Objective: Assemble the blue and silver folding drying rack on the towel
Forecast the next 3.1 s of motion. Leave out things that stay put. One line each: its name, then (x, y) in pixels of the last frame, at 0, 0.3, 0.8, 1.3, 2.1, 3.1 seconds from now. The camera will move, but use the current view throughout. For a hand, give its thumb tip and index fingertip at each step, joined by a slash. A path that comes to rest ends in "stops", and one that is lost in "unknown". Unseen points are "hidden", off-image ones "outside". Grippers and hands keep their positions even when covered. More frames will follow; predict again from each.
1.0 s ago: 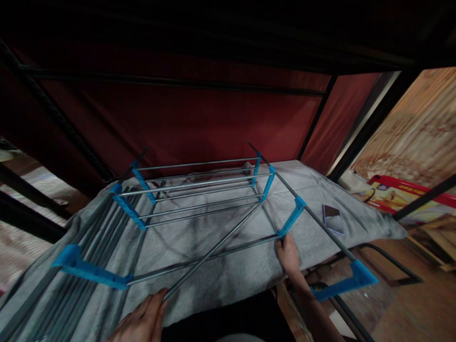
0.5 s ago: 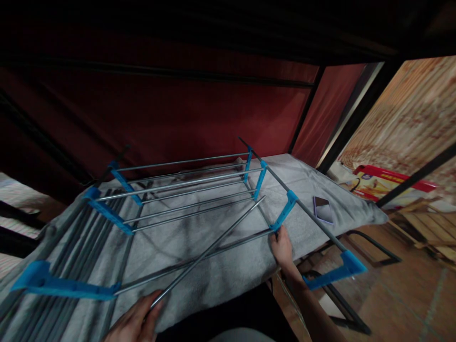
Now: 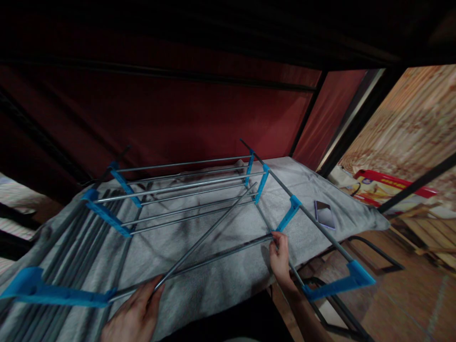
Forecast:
blue and silver rack frame: (196, 214) (196, 207) (196, 207) (197, 201) (197, 215) (210, 213)
silver metal rod: (196, 245) (193, 244) (184, 231) (180, 220) (191, 203) (203, 197)
left hand: (153, 291)/(161, 281) (160, 280)/(167, 268) (150, 258)/(160, 246) (159, 234)/(161, 227) (152, 218)/(165, 209) (167, 220)/(173, 212)
right hand: (273, 244)/(272, 236) (261, 223)/(259, 216) (263, 203)/(268, 192) (261, 194)/(264, 182) (260, 196)/(265, 186) (135, 228)/(128, 222)

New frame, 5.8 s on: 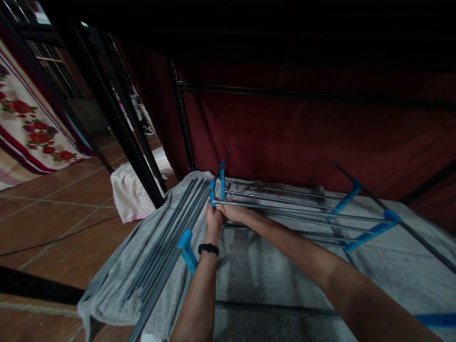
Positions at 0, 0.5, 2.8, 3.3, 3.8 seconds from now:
left hand: (220, 209)/(219, 202) (221, 208)/(219, 202) (224, 209)/(221, 210) (227, 195)/(225, 202) (228, 202)/(223, 204)
right hand: (217, 207)/(217, 212) (216, 207)/(218, 212) (235, 237)/(227, 233) (229, 196)/(222, 197) (215, 197)/(214, 194)

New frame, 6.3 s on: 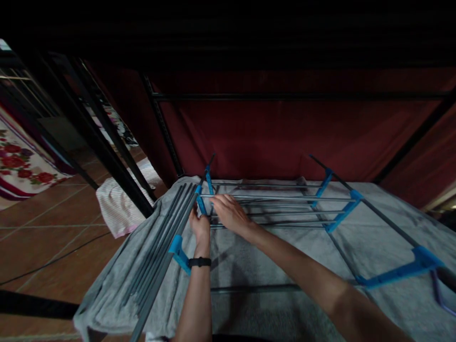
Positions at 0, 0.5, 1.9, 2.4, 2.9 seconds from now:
left hand: (204, 214)/(197, 199) (207, 213)/(205, 205) stops
right hand: (214, 208)/(206, 203) (228, 216)/(221, 214) (219, 212)/(215, 210) stops

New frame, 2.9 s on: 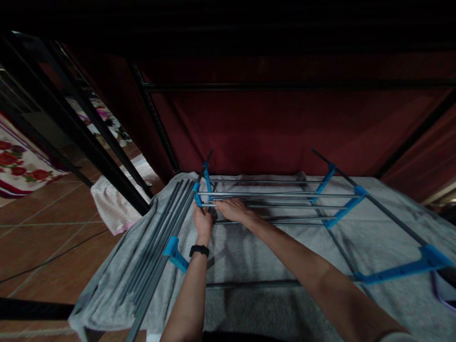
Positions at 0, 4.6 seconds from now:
silver metal rod: (269, 206) (259, 214)
right hand: (216, 209)/(213, 205) (326, 235)/(321, 222)

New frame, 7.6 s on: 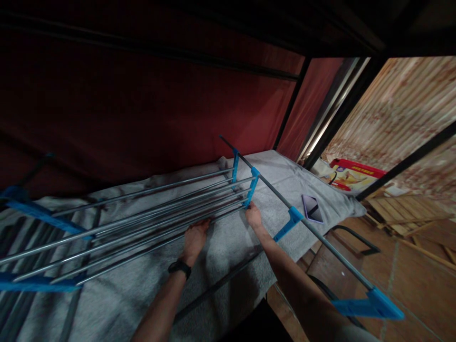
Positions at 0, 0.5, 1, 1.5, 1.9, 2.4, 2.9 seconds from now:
left hand: (205, 227)/(210, 221) (201, 246)/(204, 231) (158, 337)/(165, 313) outside/(168, 321) outside/(163, 323) outside outside

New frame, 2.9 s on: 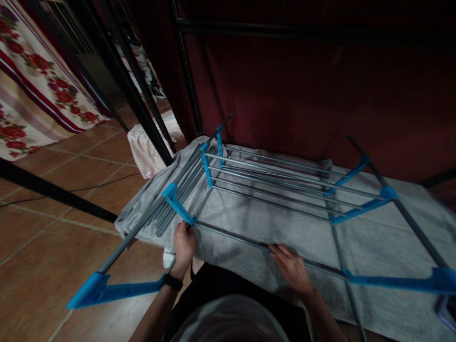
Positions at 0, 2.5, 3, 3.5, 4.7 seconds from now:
right hand: (275, 255)/(267, 249) (342, 284)/(351, 276) (338, 279)/(349, 274) (331, 249)/(333, 237) (331, 229)/(329, 220)

